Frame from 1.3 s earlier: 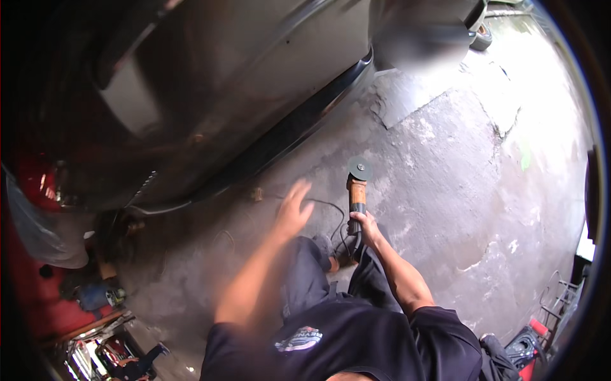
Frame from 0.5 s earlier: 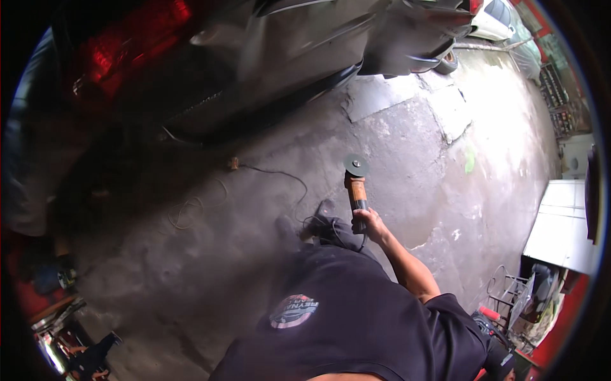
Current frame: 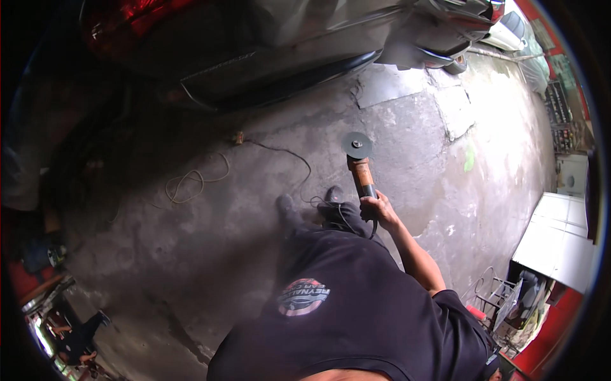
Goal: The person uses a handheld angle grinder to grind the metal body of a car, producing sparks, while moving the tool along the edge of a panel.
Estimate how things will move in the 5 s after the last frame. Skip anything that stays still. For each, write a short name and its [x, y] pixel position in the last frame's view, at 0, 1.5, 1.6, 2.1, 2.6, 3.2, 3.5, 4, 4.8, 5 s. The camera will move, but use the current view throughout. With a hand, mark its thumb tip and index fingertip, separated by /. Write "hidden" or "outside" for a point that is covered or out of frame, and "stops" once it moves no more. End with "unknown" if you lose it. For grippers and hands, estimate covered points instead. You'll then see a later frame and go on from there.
orange and black corded angle grinder: [363, 176] [386, 124] [382, 121] [379, 119] [390, 125] [402, 107] [393, 110] [385, 110] [397, 107] [400, 105]
left hand: [248, 236]/[249, 236] [388, 118]/[390, 128] [383, 116]/[388, 124] [380, 118]/[380, 126] [390, 124]/[390, 133] [405, 113]/[400, 118] [398, 115]/[391, 119] [390, 115]/[387, 119] [407, 113]/[402, 114] [408, 111]/[404, 112]
right hand: [364, 198]/[366, 197] [408, 160]/[402, 134] [408, 161]/[400, 135] [399, 162]/[395, 135] [400, 170]/[399, 144] [417, 154]/[415, 128] [412, 155]/[406, 128] [405, 155]/[397, 128] [420, 152]/[413, 125] [424, 138]/[413, 114]

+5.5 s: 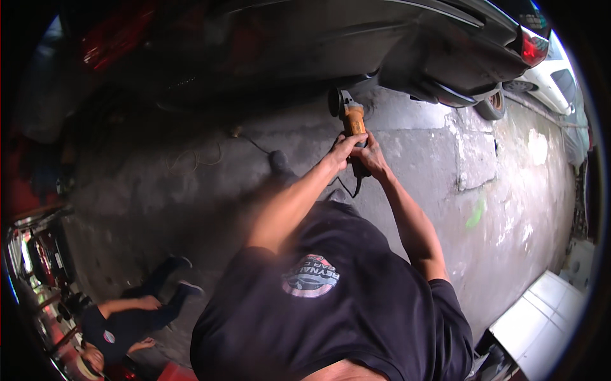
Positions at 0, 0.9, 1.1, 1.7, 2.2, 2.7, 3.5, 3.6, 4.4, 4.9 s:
orange and black corded angle grinder: [355, 126] [350, 120] [349, 119] [350, 119] [345, 128] [354, 151] [375, 167] [376, 166] [380, 171] [386, 178]
left hand: [365, 134]/[364, 135] [362, 123]/[357, 123] [361, 122]/[356, 122] [360, 122]/[355, 121] [356, 133]/[352, 134] [357, 162]/[352, 158] [308, 161]/[297, 144] [306, 162]/[295, 146] [307, 121]/[296, 91] [311, 86]/[299, 53]
right hand: [348, 150]/[355, 134] [342, 138]/[353, 128] [342, 136]/[354, 126] [341, 135]/[352, 125] [337, 144]/[349, 135] [347, 165]/[356, 154] [367, 174]/[368, 172] [366, 173]/[367, 171] [371, 176]/[371, 176] [376, 182]/[376, 183]

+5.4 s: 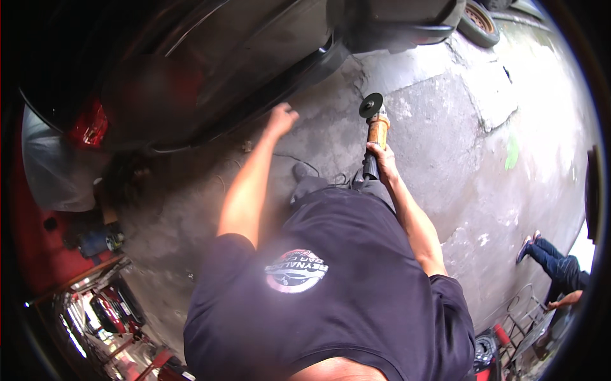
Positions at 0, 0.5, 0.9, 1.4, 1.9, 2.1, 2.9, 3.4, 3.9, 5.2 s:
orange and black corded angle grinder: [377, 134] [340, 112] [330, 113] [322, 98] [322, 95] [322, 94] [323, 96] [317, 96] [313, 95] [328, 99]
left hand: [303, 116]/[294, 111] [341, 119]/[349, 126] [339, 119]/[342, 122] [334, 97]/[334, 101] [334, 96]/[333, 98] [334, 97]/[332, 99] [335, 98]/[333, 99] [331, 98]/[328, 100] [331, 99]/[327, 100] [339, 100]/[336, 102]
right hand: [369, 144]/[373, 145] [336, 129]/[343, 119] [327, 134]/[336, 120] [320, 120]/[332, 103] [319, 117]/[329, 102] [318, 118]/[329, 103] [320, 119]/[329, 104] [315, 119]/[325, 104] [313, 119]/[321, 105] [323, 121]/[329, 108]

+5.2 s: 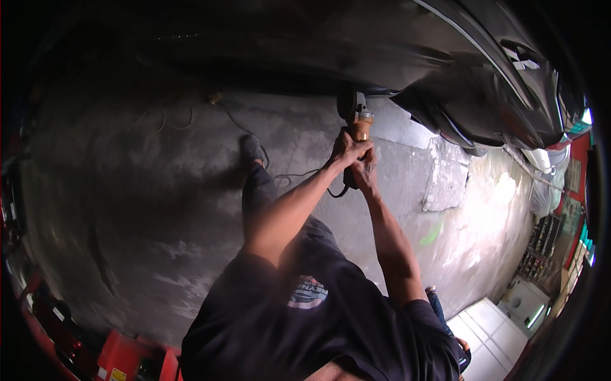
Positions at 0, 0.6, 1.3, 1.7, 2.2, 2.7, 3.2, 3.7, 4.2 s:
orange and black corded angle grinder: [360, 132] [357, 125] [353, 121] [355, 122] [355, 123] [352, 123] [352, 121] [356, 125] [355, 125]
left hand: [367, 140]/[359, 136] [368, 137]/[356, 130] [367, 135]/[357, 128] [367, 138]/[359, 133] [367, 136]/[359, 135] [366, 134]/[355, 124] [364, 131]/[354, 123] [362, 130]/[359, 127] [360, 129]/[358, 120]
right hand: [347, 152]/[356, 142] [343, 146]/[354, 136] [343, 145]/[352, 135] [345, 146]/[353, 136] [344, 146]/[352, 136] [343, 144]/[352, 132] stops

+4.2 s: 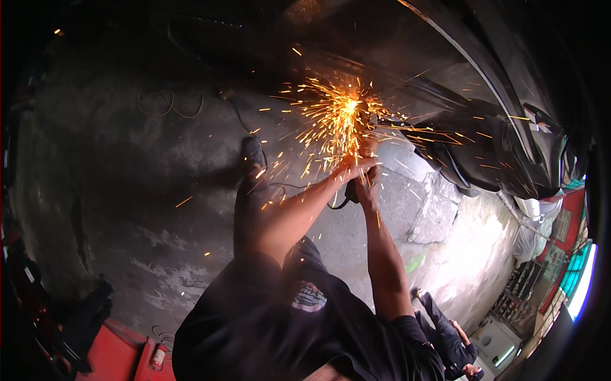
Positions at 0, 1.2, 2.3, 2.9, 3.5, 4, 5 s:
orange and black corded angle grinder: [367, 150] [376, 193] [369, 193] [366, 175] [369, 144] [370, 139] [373, 137]
left hand: [371, 154]/[369, 145] [275, 248]/[273, 247] [316, 221]/[311, 220] [359, 186]/[364, 180] [370, 159]/[375, 144] [370, 152]/[376, 141] [373, 152]/[376, 139]
right hand: [352, 165]/[360, 154] [365, 199]/[366, 199] [360, 197]/[360, 194] [348, 182]/[364, 174] [346, 158]/[377, 146] [345, 153]/[376, 141] [348, 151]/[374, 139]

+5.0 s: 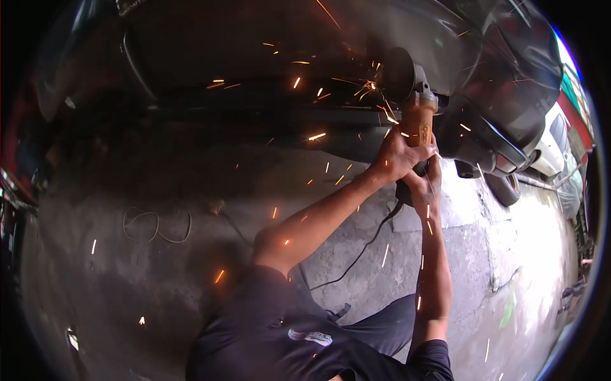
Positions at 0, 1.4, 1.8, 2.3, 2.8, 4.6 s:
orange and black corded angle grinder: [418, 127] [445, 182] [412, 138] [391, 121] [420, 149] [413, 155]
left hand: [431, 151]/[422, 136] [466, 202]/[453, 208] [412, 149]/[400, 162] [399, 134]/[383, 143] [430, 174]/[400, 166] [433, 163]/[421, 167]
right hand: [401, 165]/[420, 133] [459, 217]/[436, 216] [413, 120]/[385, 140] [403, 108]/[376, 131] [406, 140]/[416, 169] [411, 176]/[420, 165]

